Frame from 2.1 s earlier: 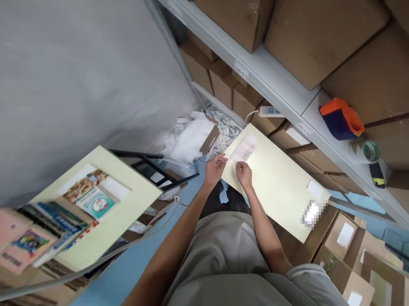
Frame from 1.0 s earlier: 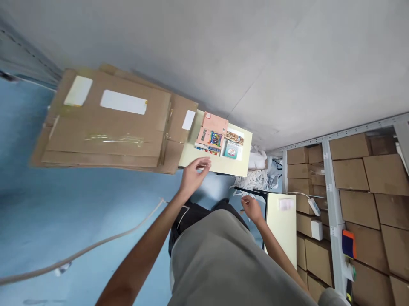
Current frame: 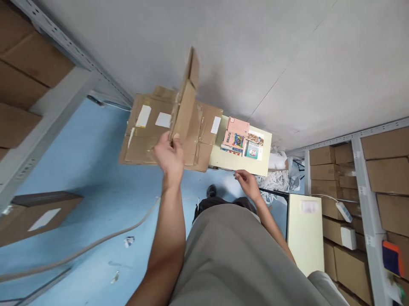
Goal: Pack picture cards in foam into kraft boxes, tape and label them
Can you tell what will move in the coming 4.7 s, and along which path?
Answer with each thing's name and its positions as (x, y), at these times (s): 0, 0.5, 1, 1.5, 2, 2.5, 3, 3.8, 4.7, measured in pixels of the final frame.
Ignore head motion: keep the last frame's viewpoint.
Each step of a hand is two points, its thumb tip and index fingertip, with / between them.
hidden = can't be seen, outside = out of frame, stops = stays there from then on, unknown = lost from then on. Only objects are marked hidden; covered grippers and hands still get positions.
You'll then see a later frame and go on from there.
small kraft cardboard box: (185, 100) (306, 182) (337, 248) (337, 259) (331, 254) (331, 259) (328, 259) (329, 259) (323, 253)
left hand: (178, 137)/(177, 134) (282, 176)/(278, 174) (335, 225)/(330, 222) (336, 235)/(336, 229) (333, 236)/(333, 234) (332, 250)/(332, 247) (331, 250)/(324, 249) (328, 246)/(332, 241) (328, 240)/(317, 235)
right hand: (235, 174)/(233, 174) (306, 211)/(301, 209) (342, 279)/(337, 278) (350, 296)/(338, 293) (333, 283)/(330, 278) (338, 279)/(334, 275) (336, 278)/(331, 273) (335, 285)/(344, 284) (337, 278)/(325, 268)

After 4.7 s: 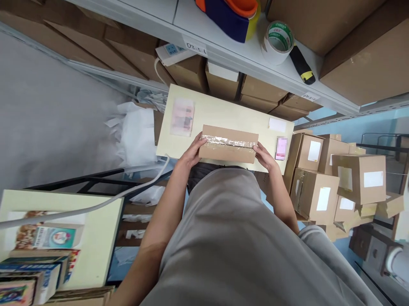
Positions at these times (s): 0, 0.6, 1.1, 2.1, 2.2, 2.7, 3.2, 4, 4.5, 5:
small kraft cardboard box: (229, 144) (231, 139) (230, 138) (228, 136) (227, 132) (232, 131) stops
orange and blue tape dispenser: (229, 15) (229, 15) (229, 15) (229, 15) (229, 15) outside (225, 93) (224, 133) (222, 142) (224, 140)
right hand: (252, 146)/(249, 140) (256, 136)/(242, 142) unknown

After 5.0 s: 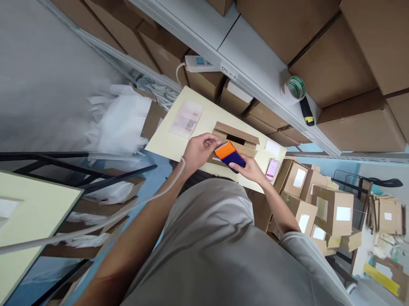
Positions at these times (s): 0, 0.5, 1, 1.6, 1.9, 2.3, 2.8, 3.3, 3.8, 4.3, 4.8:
small kraft cardboard box: (236, 144) (236, 144) (236, 144) (228, 148) (231, 150) (235, 153) (244, 164) (245, 166) (247, 167) (245, 166) (228, 158)
orange and blue tape dispenser: (230, 155) (255, 140) (242, 143) (241, 142) (243, 145) (251, 152) (265, 166) (278, 179) (292, 190) (274, 181) (259, 166)
left hand: (223, 142)/(219, 143) (209, 131)/(207, 136) (205, 134)/(203, 138) (209, 136)/(204, 133) (222, 130)/(225, 126) (226, 133)/(228, 132) (242, 145)/(243, 145) (243, 147)/(244, 146) (243, 147)/(244, 147) (240, 145)/(242, 145) (217, 136)/(220, 134)
right hand: (228, 164)/(232, 163) (256, 149)/(266, 151) (242, 149)/(254, 151) (236, 149)/(253, 147) (238, 152)/(251, 151) (242, 159)/(253, 159) (256, 172)/(266, 175) (272, 184)/(281, 190) (284, 193)/(293, 198) (267, 183)/(273, 182) (249, 167)/(251, 164)

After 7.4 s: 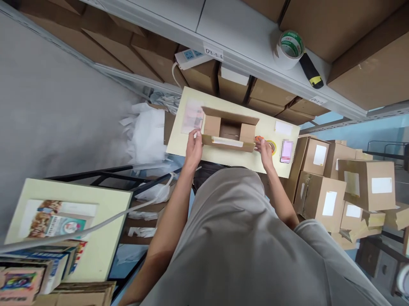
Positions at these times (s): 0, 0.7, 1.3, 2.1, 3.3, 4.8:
picture cards in white foam sleeve: (193, 117) (193, 117) (193, 117) (192, 117) (236, 148) hidden
right hand: (264, 136)/(256, 138) (240, 144)/(252, 132) (259, 145)/(260, 148) (259, 151)/(263, 150) (241, 144)/(240, 146) unknown

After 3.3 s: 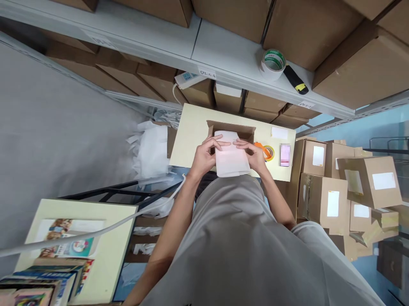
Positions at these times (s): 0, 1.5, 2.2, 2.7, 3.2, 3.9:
small kraft cardboard box: (233, 132) (227, 146) (230, 146) (232, 143) (230, 144) (229, 147)
picture cards in white foam sleeve: (231, 154) hidden (234, 144) (234, 144) hidden hidden
left hand: (228, 149)/(218, 152) (207, 145)/(200, 136) (224, 168)/(218, 143) (218, 145)/(215, 124) (211, 142)/(210, 141) (211, 145)/(209, 142)

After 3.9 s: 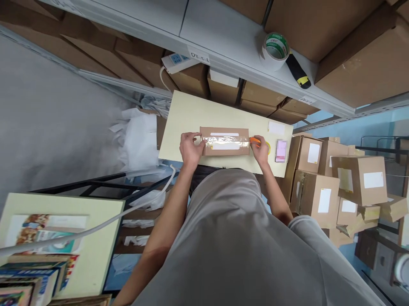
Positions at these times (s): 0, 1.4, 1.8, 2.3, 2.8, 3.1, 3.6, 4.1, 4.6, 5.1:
orange and blue tape dispenser: (259, 144) (228, 142) (223, 141) (223, 141) (214, 142) (213, 140) (209, 141) (209, 141) (225, 144) (282, 142)
left hand: (205, 140)/(203, 135) (215, 144)/(217, 137) (208, 134)/(214, 140) (212, 140)/(213, 139) (197, 138)/(198, 139) (191, 138)/(192, 138) (203, 140)/(203, 141) (208, 140)/(206, 137) stops
right hand: (253, 144)/(252, 138) (232, 149)/(232, 144) (230, 149)/(230, 144) (229, 149)/(233, 145) (223, 150)/(231, 147) (222, 149)/(230, 147) (218, 150)/(228, 146) (218, 150)/(229, 147) (227, 150)/(238, 146) (280, 149)/(290, 147)

